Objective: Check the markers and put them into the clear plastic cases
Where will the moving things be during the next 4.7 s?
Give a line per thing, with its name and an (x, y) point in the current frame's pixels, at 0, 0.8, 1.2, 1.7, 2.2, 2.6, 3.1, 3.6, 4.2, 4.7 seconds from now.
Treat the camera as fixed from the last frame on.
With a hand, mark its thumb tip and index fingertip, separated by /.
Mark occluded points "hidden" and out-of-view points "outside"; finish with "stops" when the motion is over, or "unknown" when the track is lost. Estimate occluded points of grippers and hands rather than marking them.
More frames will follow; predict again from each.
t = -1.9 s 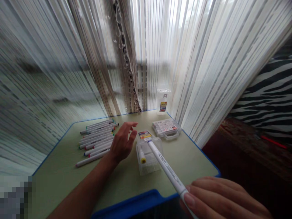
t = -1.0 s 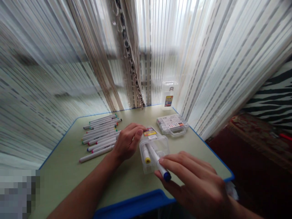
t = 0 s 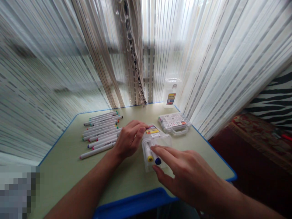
white marker with pink ends: (98, 151) (98, 151) (98, 151) (98, 151) (98, 151) (98, 151) (98, 151) (103, 156) (130, 120) (145, 118)
left hand: (144, 128)/(150, 130) (144, 128)/(150, 129) (144, 128)/(150, 130) (144, 127)/(150, 129) (142, 125)/(147, 128) (137, 125)/(139, 127) (128, 125)/(132, 126) (120, 146)/(115, 149) (136, 117)/(139, 114) (143, 119)/(145, 118)
right hand: (158, 165)/(151, 153) (160, 169)/(152, 149) (156, 164)/(152, 153) (157, 166)/(153, 155) (166, 135)/(160, 131) (154, 106)/(157, 116) (157, 109)/(162, 119) (156, 108)/(161, 119) (156, 107)/(154, 115) (154, 108)/(153, 111)

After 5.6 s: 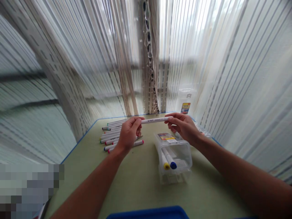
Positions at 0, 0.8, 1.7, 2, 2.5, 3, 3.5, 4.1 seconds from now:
left hand: (143, 120)/(145, 121) (149, 122)/(147, 122) (140, 118)/(145, 118) (141, 120)/(145, 117) (151, 124)/(148, 122) (143, 117)/(145, 118) (147, 121)/(146, 121) (149, 123)/(147, 122)
right hand: (167, 119)/(166, 118) (164, 121)/(164, 121) (172, 114)/(166, 113) (172, 114)/(166, 114) (164, 122)/(165, 121) (170, 114)/(167, 115) (168, 115)/(167, 117) (167, 116)/(167, 119)

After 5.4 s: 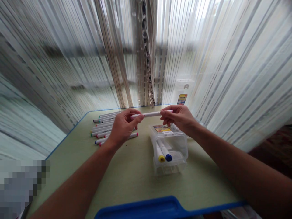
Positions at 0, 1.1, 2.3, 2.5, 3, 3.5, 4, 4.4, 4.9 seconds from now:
left hand: (146, 117)/(141, 116) (136, 111)/(140, 111) (137, 112)/(139, 110) (136, 111)/(139, 110) (142, 114)/(141, 113) (141, 113)/(140, 114) (136, 110)/(139, 111) (134, 110)/(139, 110) (141, 114)/(140, 111)
right hand: (160, 112)/(161, 114) (167, 107)/(161, 108) (167, 108)/(162, 107) (168, 107)/(162, 106) (163, 109)/(161, 109) (163, 108)/(162, 111) (167, 107)/(162, 108) (169, 107)/(162, 108) (162, 110)/(162, 109)

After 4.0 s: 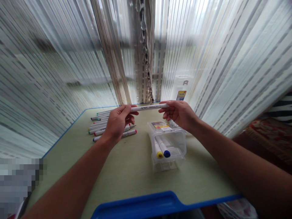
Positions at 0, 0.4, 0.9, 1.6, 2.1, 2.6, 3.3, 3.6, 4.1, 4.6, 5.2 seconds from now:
white marker with pink ends: (149, 107) (149, 107) (149, 107) (149, 107) (148, 106) (149, 107) (150, 111) (151, 112) (157, 115) (151, 109) (151, 111)
left hand: (134, 106)/(137, 108) (131, 106)/(137, 107) (139, 111)/(138, 108) (138, 109)/(137, 107) (137, 109)/(137, 106) (144, 112)/(141, 103) (154, 118)/(146, 109) (154, 120)/(150, 108) (159, 123)/(159, 112) (141, 117)/(143, 113) (139, 117)/(141, 113)
right hand: (166, 104)/(160, 104) (167, 104)/(160, 104) (161, 106)/(160, 106) (161, 106)/(160, 105) (161, 106)/(160, 105) (158, 112)/(158, 107) (155, 117)/(156, 112) (156, 116)/(153, 112) (158, 114)/(153, 110) (161, 109)/(161, 106) (158, 115)/(159, 108)

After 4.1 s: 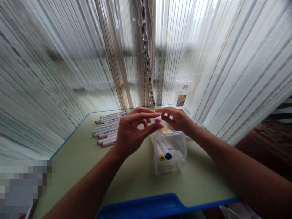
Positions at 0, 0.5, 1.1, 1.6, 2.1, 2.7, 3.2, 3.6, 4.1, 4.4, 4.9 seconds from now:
white marker with pink ends: (158, 119) (153, 113) (153, 115) (153, 118) (150, 118) (152, 121) (154, 123) (158, 119) (148, 118) (149, 118) (156, 115)
left hand: (161, 127)/(161, 117) (144, 120)/(145, 117) (141, 121)/(143, 117) (144, 120)/(146, 117) (140, 117)/(142, 113) (145, 118)/(148, 115) (147, 119)/(151, 115) (153, 120)/(156, 115) stops
right hand: (159, 117)/(155, 114) (163, 112)/(162, 109) (160, 119)/(160, 112) (162, 123)/(157, 114) (161, 125)/(155, 115) (160, 129)/(154, 119) (160, 130)/(152, 117) (158, 125)/(154, 116) (160, 119)/(155, 110) stops

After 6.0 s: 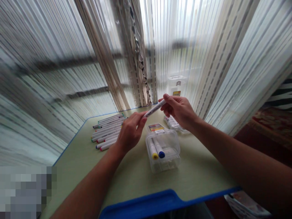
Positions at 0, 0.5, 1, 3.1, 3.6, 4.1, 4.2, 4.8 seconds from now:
white marker with pink ends: (155, 108) (153, 109) (151, 109) (168, 153) (163, 147) stops
left hand: (146, 119)/(149, 115) (140, 118)/(144, 112) (139, 119)/(143, 113) (146, 127)/(151, 126) (146, 125)/(150, 125) (139, 125)/(144, 125) (132, 123)/(136, 122) (133, 139)/(132, 138)
right hand: (163, 95)/(160, 105) (164, 94)/(161, 105) (162, 94)/(159, 104) (178, 172)/(166, 158) (169, 159)/(160, 148) (166, 97)/(163, 105) (160, 99)/(158, 105) (160, 112)/(161, 118)

